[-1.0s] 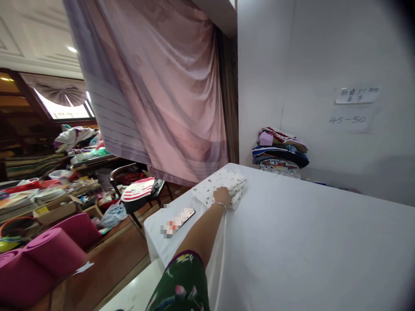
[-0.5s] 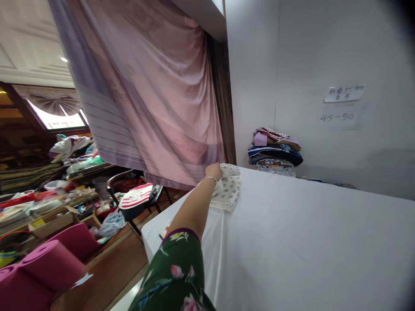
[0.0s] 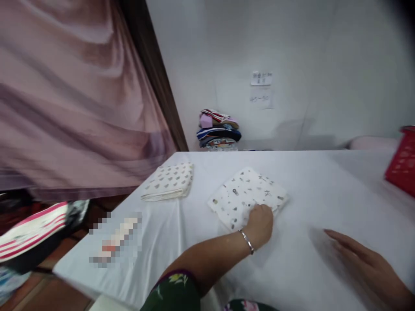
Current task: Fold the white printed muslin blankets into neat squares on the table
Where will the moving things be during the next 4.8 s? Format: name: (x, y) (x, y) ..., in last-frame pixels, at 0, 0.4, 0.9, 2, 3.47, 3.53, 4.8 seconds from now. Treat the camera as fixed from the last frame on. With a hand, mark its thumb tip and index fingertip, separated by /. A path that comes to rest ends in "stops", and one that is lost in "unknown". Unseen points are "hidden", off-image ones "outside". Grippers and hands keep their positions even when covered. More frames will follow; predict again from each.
white muslin blanket with multicolored print: (248, 195) (251, 195) (253, 201) (252, 200) (309, 240) (310, 241) (284, 220)
left hand: (271, 221)/(267, 211) (273, 212)/(268, 210) (248, 190)/(251, 192) (257, 186)/(257, 184) (241, 212)/(243, 202) (241, 208)/(243, 202) (219, 200)/(214, 186)
right hand: (338, 248)/(330, 239) (306, 232)/(300, 225) (283, 205)/(278, 205) (275, 197)/(272, 195) unknown

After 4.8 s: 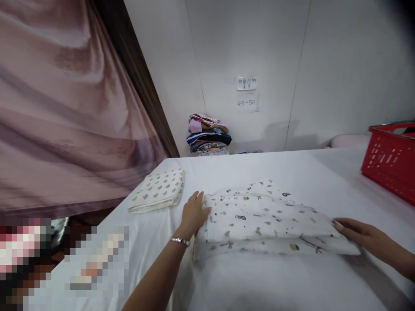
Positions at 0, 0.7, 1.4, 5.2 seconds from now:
white muslin blanket with multicolored print: (272, 221) (270, 223) (264, 231) (274, 204)
left hand: (209, 207)/(204, 193) (218, 214)/(224, 213) (266, 260)/(261, 271) (155, 235)/(170, 222)
right hand: (333, 222)/(329, 217) (338, 233)/(331, 223) (266, 266)/(259, 269) unknown

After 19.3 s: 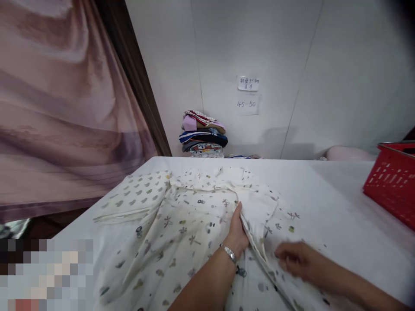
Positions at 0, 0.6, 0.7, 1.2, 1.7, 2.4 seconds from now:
left hand: (242, 203)/(255, 207) (236, 204)/(236, 202) (236, 204)/(237, 203) (255, 209)/(255, 203) (260, 209)/(257, 202) (260, 210)/(258, 200)
right hand: (284, 263)/(282, 263) (262, 202)/(270, 208) (275, 196)/(281, 202) (275, 215)/(277, 215) (266, 216)/(264, 218) (271, 221)/(263, 214)

